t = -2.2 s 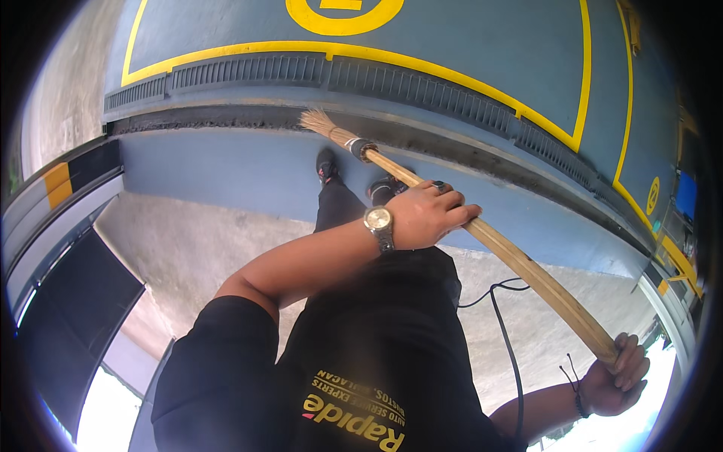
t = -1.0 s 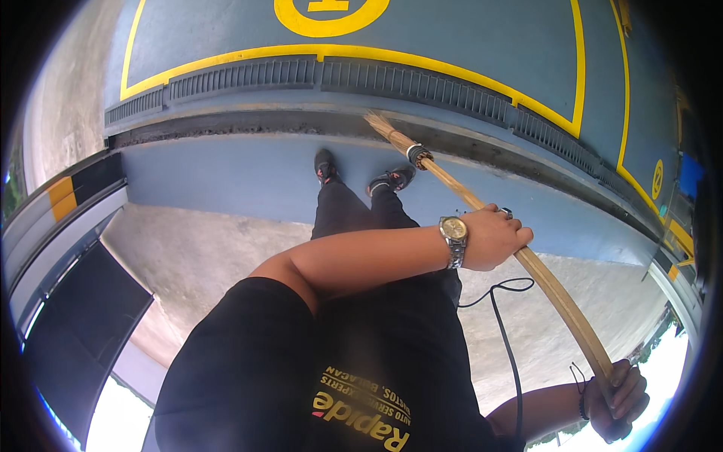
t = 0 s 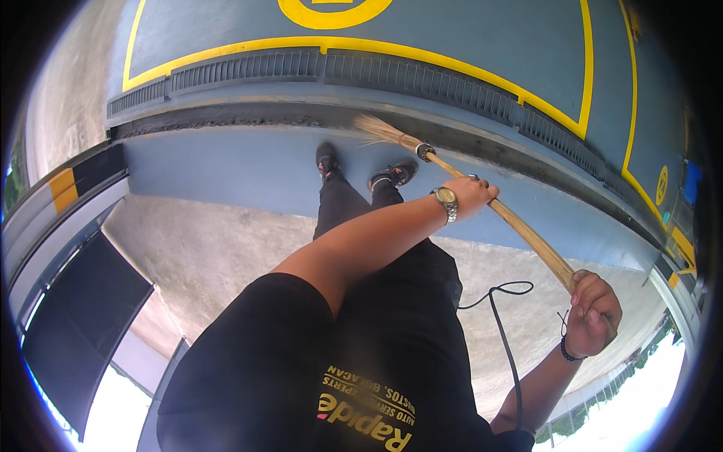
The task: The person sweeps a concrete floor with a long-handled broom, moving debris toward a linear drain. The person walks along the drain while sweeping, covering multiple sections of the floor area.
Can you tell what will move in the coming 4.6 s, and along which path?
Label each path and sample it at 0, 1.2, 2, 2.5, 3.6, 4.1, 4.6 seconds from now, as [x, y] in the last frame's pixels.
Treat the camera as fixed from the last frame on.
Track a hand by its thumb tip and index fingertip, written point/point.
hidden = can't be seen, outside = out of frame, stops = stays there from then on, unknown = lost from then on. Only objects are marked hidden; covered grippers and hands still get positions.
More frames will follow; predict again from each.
long-handled wooden broom: [488, 199] [325, 158] [513, 222] [427, 217] [511, 247] [382, 235] [413, 212]
left hand: [477, 199]/[485, 195] [319, 153]/[323, 144] [516, 246]/[521, 242] [449, 251]/[460, 245] [505, 263]/[516, 263] [391, 243]/[401, 237] [394, 191]/[400, 188]
right hand: [596, 314]/[589, 319] [448, 232]/[448, 231] [576, 395]/[572, 394] [572, 439]/[567, 433] [570, 402]/[563, 396] [524, 408]/[507, 398] [468, 311]/[470, 311]

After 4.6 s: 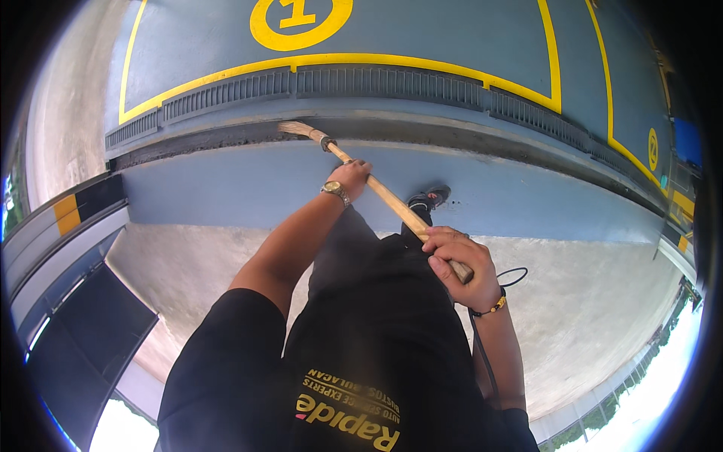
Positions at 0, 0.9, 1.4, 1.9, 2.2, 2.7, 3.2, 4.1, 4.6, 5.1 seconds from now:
long-handled wooden broom: [371, 181] [499, 205] [365, 155] [518, 166] [507, 182] [390, 152] [486, 165] [379, 152] [535, 178] [434, 176]
left hand: [359, 176]/[366, 174] [499, 237]/[513, 232] [349, 161]/[358, 156] [505, 173]/[511, 170] [529, 216]/[542, 212] [379, 164]/[393, 147] [469, 173]/[478, 168] [369, 163]/[378, 155] [524, 185]/[531, 182] [456, 214]/[476, 202]
right hand: [433, 259]/[436, 259] [635, 367]/[621, 366] [487, 216]/[489, 221] [646, 225]/[638, 232] unknown

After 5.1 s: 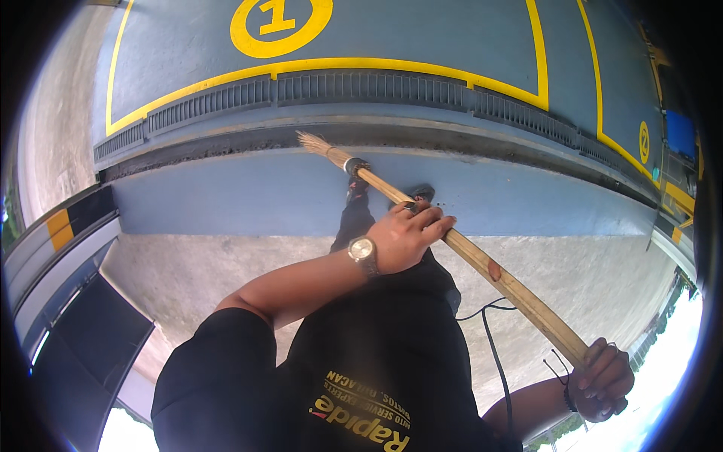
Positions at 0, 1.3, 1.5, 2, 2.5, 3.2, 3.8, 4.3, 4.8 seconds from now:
long-handled wooden broom: [402, 200] [353, 205] [325, 190] [464, 206] [474, 225] [467, 189] [562, 200] [495, 179] [571, 195]
left hand: [430, 231]/[449, 219] [386, 225]/[401, 213] [316, 188]/[326, 176] [452, 204]/[464, 200] [492, 265]/[507, 261] [437, 186]/[447, 180] [565, 226]/[574, 222] [458, 179]/[464, 173] [568, 216]/[575, 213]
right hand: [607, 402]/[599, 397] [580, 355]/[568, 355] [486, 265]/[477, 269] [570, 311]/[561, 310] [603, 432]/[594, 442] [538, 254]/[541, 258] [669, 309]/[662, 316] [576, 245]/[580, 245] [654, 293]/[650, 298]

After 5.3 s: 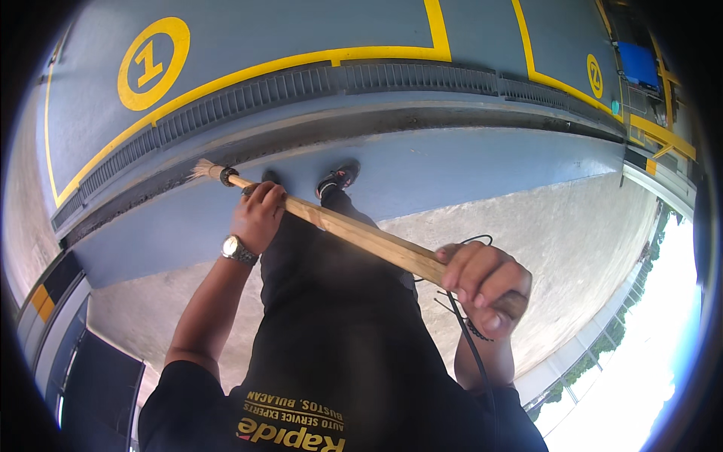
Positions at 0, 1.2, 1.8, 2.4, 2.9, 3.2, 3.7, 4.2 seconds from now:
long-handled wooden broom: [286, 202] [317, 194] [451, 168] [333, 181] [419, 170] [452, 173] [305, 193] [451, 166]
left hand: [282, 203]/[284, 189] [332, 206]/[342, 188] [437, 174]/[447, 163] [368, 208]/[391, 192] [426, 181]/[444, 163] [484, 205]/[492, 197] [297, 193]/[302, 186] [430, 170]/[434, 169]
right hand: [485, 315]/[483, 303] [582, 312]/[566, 311] [583, 235]/[573, 248] [589, 340]/[591, 332] [598, 235]/[587, 247] [646, 324]/[639, 319] [467, 251]/[471, 248] [538, 205]/[537, 211]

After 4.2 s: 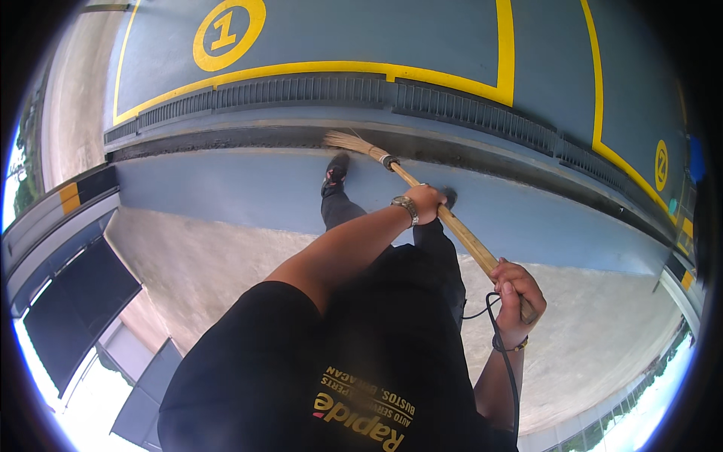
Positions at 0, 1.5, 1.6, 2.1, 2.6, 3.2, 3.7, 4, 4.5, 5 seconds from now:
long-handled wooden broom: [441, 210] [525, 231] [522, 238] [444, 219] [544, 220] [463, 216] [554, 222] [564, 231] [492, 218] [579, 222]
left hand: [432, 208]/[437, 209] [530, 249]/[545, 249] [537, 265]/[553, 265] [425, 209]/[432, 200] [548, 220]/[552, 210] [449, 205]/[456, 196] [549, 223]/[556, 214] [582, 266]/[593, 258] [479, 210]/[486, 202] [583, 230]/[588, 223]
right hand: [505, 285]/[502, 291] [622, 373]/[612, 377] [633, 400]/[623, 400] [567, 309]/[563, 314] [652, 331]/[644, 334] [598, 327]/[595, 316] [653, 341]/[651, 338] unknown

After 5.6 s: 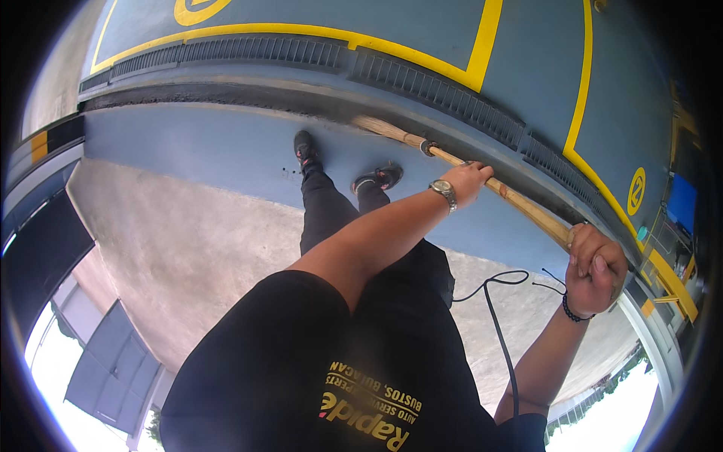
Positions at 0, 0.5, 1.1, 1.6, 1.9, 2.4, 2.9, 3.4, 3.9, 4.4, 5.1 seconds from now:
long-handled wooden broom: [489, 181] [480, 179] [512, 215] [385, 174] [358, 169] [538, 241] [532, 237] [477, 199] [563, 237] [568, 269] [528, 233]
left hand: [478, 182]/[485, 175] [501, 210]/[511, 200] [509, 224]/[518, 220] [405, 200]/[421, 192] [345, 162]/[353, 156] [511, 224]/[517, 219] [507, 222]/[516, 210] [459, 178]/[462, 162] [549, 211]/[550, 200] [574, 235]/[575, 224] [510, 200]/[510, 190]

